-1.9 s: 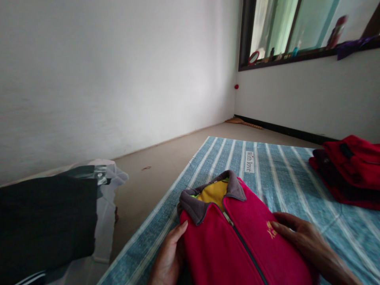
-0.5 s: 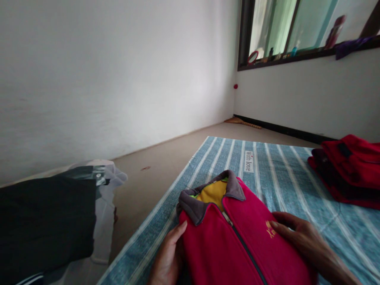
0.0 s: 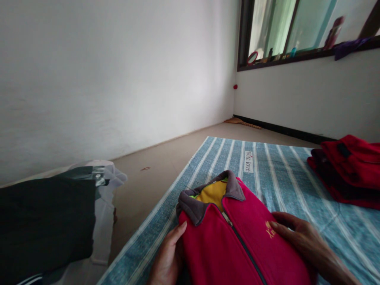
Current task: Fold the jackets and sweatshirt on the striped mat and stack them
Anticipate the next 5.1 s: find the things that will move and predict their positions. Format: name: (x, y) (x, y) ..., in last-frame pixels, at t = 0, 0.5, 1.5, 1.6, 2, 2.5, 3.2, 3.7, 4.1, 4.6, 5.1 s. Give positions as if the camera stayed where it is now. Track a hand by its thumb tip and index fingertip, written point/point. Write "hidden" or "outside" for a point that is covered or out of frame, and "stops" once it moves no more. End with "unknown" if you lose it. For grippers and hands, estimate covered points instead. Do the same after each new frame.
magenta fleece jacket with gray collar: (240, 239) (240, 239) (240, 240) (240, 240) (233, 246) (235, 248) (237, 251) (236, 251) (234, 250) (236, 249) (241, 248)
right hand: (271, 219)/(267, 216) (272, 220)/(268, 216) (272, 219)/(269, 216) (273, 219)/(270, 215) (236, 218)/(223, 212) (228, 223)/(218, 217) (230, 223)/(231, 228) (246, 242)/(242, 243) (249, 251)/(236, 240) (267, 237)/(261, 230) (264, 212)/(267, 206)

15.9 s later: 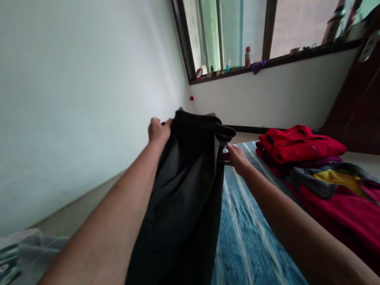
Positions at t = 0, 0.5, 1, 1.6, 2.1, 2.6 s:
dark hooded sweatshirt: (184, 206) (190, 219) (185, 219) (178, 234) (183, 229) (185, 229)
left hand: (169, 119)/(158, 124) (170, 217)/(164, 208) (155, 238)/(154, 243) outside/(199, 263) unknown
right hand: (226, 148)/(223, 152) (228, 199)/(225, 201) (202, 237)/(194, 224) (253, 190)/(250, 183) (268, 177)/(269, 177) (277, 163)/(277, 155)

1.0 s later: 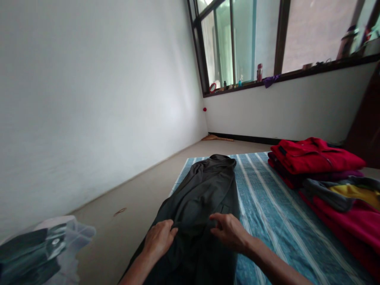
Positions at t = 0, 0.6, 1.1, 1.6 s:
dark hooded sweatshirt: (199, 215) (196, 224) (198, 224) (200, 222)
left hand: (175, 228)/(173, 232) (212, 271)/(213, 251) unknown
right hand: (215, 231)/(208, 220) (264, 191)/(261, 186) (279, 182)/(281, 183) (288, 169)/(288, 162)

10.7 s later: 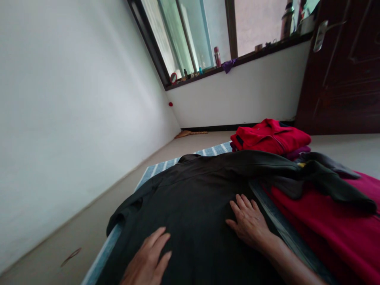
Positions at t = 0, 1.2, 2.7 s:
left hand: (176, 238)/(180, 225) (226, 164)/(220, 160) (225, 179)/(217, 172)

